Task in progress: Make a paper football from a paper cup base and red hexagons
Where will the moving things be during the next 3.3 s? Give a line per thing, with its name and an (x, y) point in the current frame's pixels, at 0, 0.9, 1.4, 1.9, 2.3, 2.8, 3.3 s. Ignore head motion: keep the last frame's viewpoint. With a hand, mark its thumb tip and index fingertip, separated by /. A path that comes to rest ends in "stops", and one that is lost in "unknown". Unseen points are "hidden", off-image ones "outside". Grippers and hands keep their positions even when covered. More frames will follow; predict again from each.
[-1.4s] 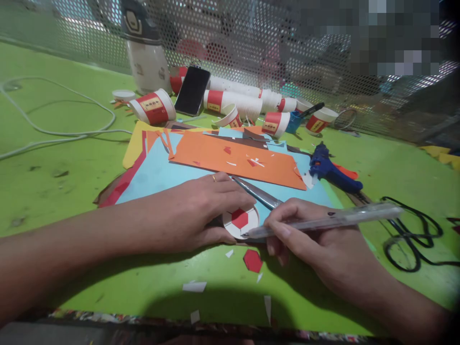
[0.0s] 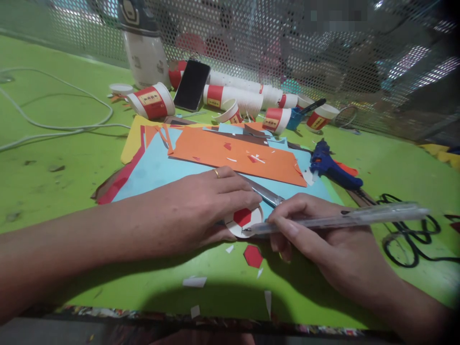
clear plastic pen: (336, 221) (331, 224) (364, 220) (349, 223) (358, 244) (445, 194) (333, 206)
white paper cup base with red hexagon: (243, 218) (245, 218) (251, 214) (262, 210) (263, 207) (237, 202) (237, 209)
left hand: (251, 233)/(263, 216) (245, 232)/(267, 213) (247, 233)/(260, 197) (266, 241)/(288, 200) (259, 229)/(293, 187) (233, 219)/(253, 187) (240, 230)/(247, 203)
right hand: (274, 222)/(273, 235) (271, 225)/(275, 239) (298, 195)/(290, 189) (276, 210)/(284, 205) (274, 215)/(285, 202) (352, 177)/(312, 190) (277, 207)/(271, 214)

